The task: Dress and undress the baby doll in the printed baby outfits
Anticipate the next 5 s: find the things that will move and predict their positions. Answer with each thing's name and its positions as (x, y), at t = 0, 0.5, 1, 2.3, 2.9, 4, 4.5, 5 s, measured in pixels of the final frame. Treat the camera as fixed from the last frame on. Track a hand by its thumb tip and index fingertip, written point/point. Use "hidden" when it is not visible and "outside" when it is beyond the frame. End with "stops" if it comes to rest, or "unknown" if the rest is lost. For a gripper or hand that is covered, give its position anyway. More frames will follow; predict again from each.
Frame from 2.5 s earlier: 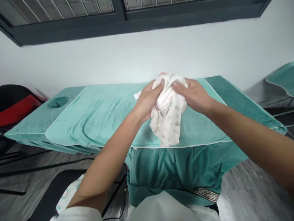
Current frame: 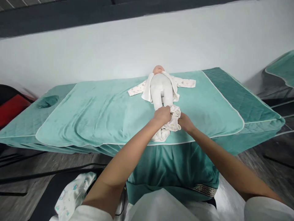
white printed baby pants: (169, 123) (168, 121) (166, 113) (162, 101) (160, 101) (163, 103) (163, 108) (167, 116)
left hand: (169, 114)/(169, 112) (176, 116)/(174, 113) (166, 100)/(166, 98) (163, 83)/(161, 88) (158, 87)/(156, 90) (165, 97)/(163, 95) (160, 102)/(156, 106) (162, 115)/(161, 119)
right hand: (171, 119)/(170, 113) (176, 110)/(173, 109) (177, 98)/(177, 100) (160, 91)/(161, 93) (162, 90)/(161, 92) (161, 93)/(160, 94) (161, 102)/(161, 103) (162, 107)/(162, 108)

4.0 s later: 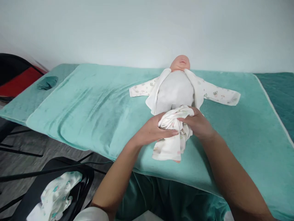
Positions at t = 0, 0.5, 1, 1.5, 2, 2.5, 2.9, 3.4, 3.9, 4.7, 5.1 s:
white printed baby pants: (174, 135) (170, 142) (174, 155) (169, 152) (171, 145) (163, 140) (165, 133) (163, 139) (166, 133) (169, 134) (169, 134)
left hand: (179, 132)/(177, 121) (166, 138)/(159, 137) (164, 164)/(161, 163) (159, 153)/(159, 145) (158, 137)/(160, 139) (154, 109)/(151, 120) (157, 102)/(151, 114) (155, 134)/(154, 141) (152, 120)/(149, 125) (149, 99)/(150, 97) (154, 95)/(153, 97)
right hand: (174, 119)/(173, 115) (170, 128)/(170, 130) (170, 135)/(170, 135) (166, 136)/(175, 137) (169, 133)/(170, 133) (167, 140)/(167, 134) (171, 119)/(169, 119) (164, 139)/(165, 129) (169, 126)/(170, 128) (208, 103)/(208, 104) (196, 105)/(201, 101)

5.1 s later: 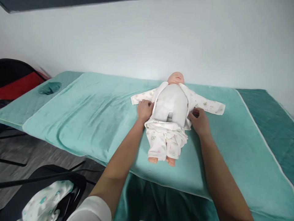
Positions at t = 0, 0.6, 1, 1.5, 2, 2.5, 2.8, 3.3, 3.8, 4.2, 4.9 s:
white printed baby pants: (166, 139) (166, 139) (166, 139) (166, 144) (169, 132) (171, 129) (171, 129) (172, 130) (172, 130) (172, 129) (172, 128)
left hand: (153, 103)/(152, 105) (137, 104)/(135, 104) (141, 109)/(141, 106) (157, 131)/(156, 128) (157, 111)/(154, 113) (157, 102)/(155, 105) (159, 103)/(155, 107) (159, 105)/(158, 103) (160, 104)/(161, 106) (160, 103)/(163, 107) (160, 109)/(163, 104)

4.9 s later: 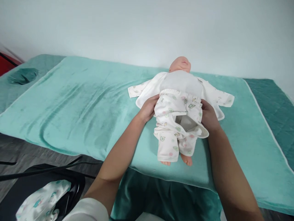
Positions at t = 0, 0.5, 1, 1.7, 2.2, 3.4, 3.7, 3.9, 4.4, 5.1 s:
white printed baby pants: (178, 123) (177, 122) (178, 122) (178, 123) (177, 126) (177, 122) (177, 122) (176, 119) (176, 120) (176, 115)
left hand: (165, 101)/(168, 96) (168, 105)/(170, 100) (168, 102)/(171, 98) (161, 100)/(164, 98) (170, 98)/(169, 95) (169, 82)/(167, 85) (169, 79)/(166, 83) (168, 75)/(165, 79) (170, 76)/(168, 79) (167, 82)/(173, 78)
right hand: (191, 107)/(193, 103) (190, 107)/(192, 105) (186, 105)/(191, 102) (191, 104)/(193, 101) (189, 107)/(194, 103) (190, 93)/(191, 92) (191, 90)/(192, 89) (189, 84)/(193, 85) (188, 81)/(188, 84) (190, 82)/(183, 78)

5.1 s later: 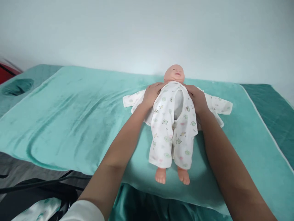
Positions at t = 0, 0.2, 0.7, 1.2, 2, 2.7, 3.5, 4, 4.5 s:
left hand: (162, 90)/(169, 86) (160, 95)/(165, 87) (157, 103)/(160, 98) (162, 101)/(160, 101) (165, 109)/(166, 103) (163, 113)/(165, 103) (166, 106)/(166, 102) (165, 102)/(165, 100) (163, 103)/(162, 95)
right hand: (185, 91)/(179, 87) (188, 96)/(182, 93) (187, 106)/(186, 106) (185, 106)/(184, 105) unknown

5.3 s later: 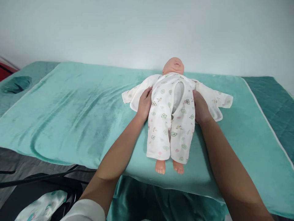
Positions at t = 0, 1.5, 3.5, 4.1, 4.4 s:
left hand: (154, 91)/(157, 88) (151, 116)/(148, 124) (165, 117)/(162, 116) (162, 115)/(161, 114) (162, 118)/(157, 119)
right hand: (194, 88)/(185, 94) (176, 177)/(169, 174) (180, 117)/(178, 109) (176, 123)/(177, 115) (180, 126)/(180, 115)

